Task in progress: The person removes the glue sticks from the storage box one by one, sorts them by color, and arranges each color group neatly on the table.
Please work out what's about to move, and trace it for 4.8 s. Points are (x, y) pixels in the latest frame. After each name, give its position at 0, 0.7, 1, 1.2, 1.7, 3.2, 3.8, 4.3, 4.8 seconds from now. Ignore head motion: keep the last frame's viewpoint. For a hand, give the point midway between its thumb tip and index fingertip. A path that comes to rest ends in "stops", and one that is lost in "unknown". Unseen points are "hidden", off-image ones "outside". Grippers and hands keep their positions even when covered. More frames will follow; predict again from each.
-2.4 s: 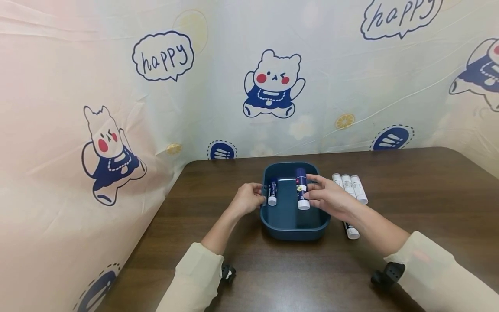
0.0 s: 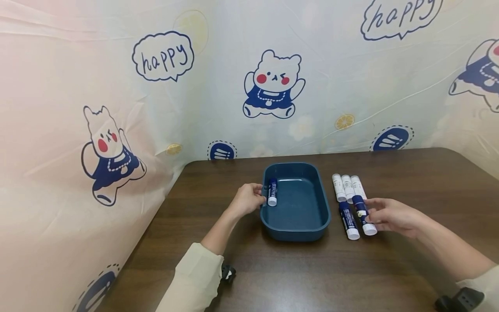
right hand: (360, 212) (358, 217) (358, 217) (357, 218) (357, 219) (343, 192) (321, 185) (302, 182) (285, 182)

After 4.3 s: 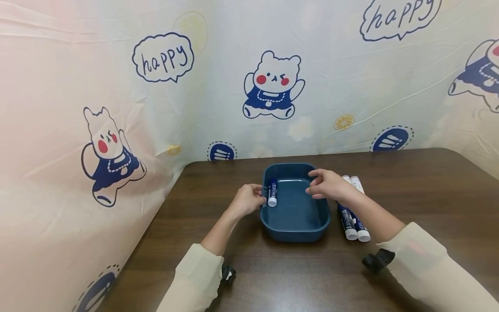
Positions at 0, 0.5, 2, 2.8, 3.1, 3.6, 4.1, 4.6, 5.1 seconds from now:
blue glue stick with white base: (272, 192) (272, 192) (272, 192) (273, 193) (273, 193) (270, 193) (269, 188) (268, 178) (271, 176)
right hand: (301, 182) (284, 183) (267, 190) (264, 198) (264, 199) (263, 197) (264, 188) (264, 180) (267, 178)

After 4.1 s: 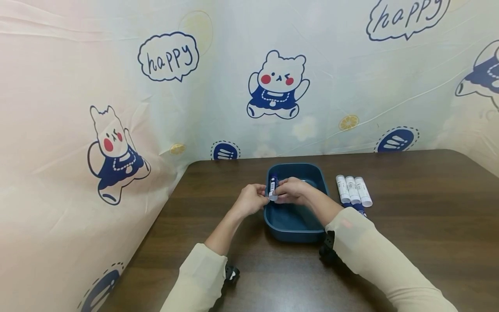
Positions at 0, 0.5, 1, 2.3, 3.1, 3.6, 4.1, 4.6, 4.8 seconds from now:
blue glue stick with white base: (273, 188) (272, 178) (275, 176) (313, 182) (339, 191) (357, 197) (373, 204) (379, 212) (380, 213)
right hand: (267, 188) (268, 180) (271, 178) (310, 184) (338, 195) (357, 201) (372, 207) (378, 216) (379, 217)

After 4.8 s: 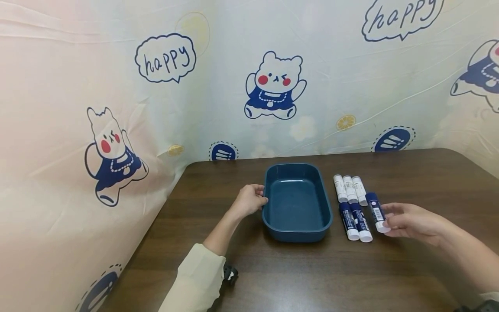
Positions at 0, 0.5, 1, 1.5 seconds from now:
blue glue stick with white base: (377, 212) (377, 220) stops
right hand: (376, 216) (377, 224) stops

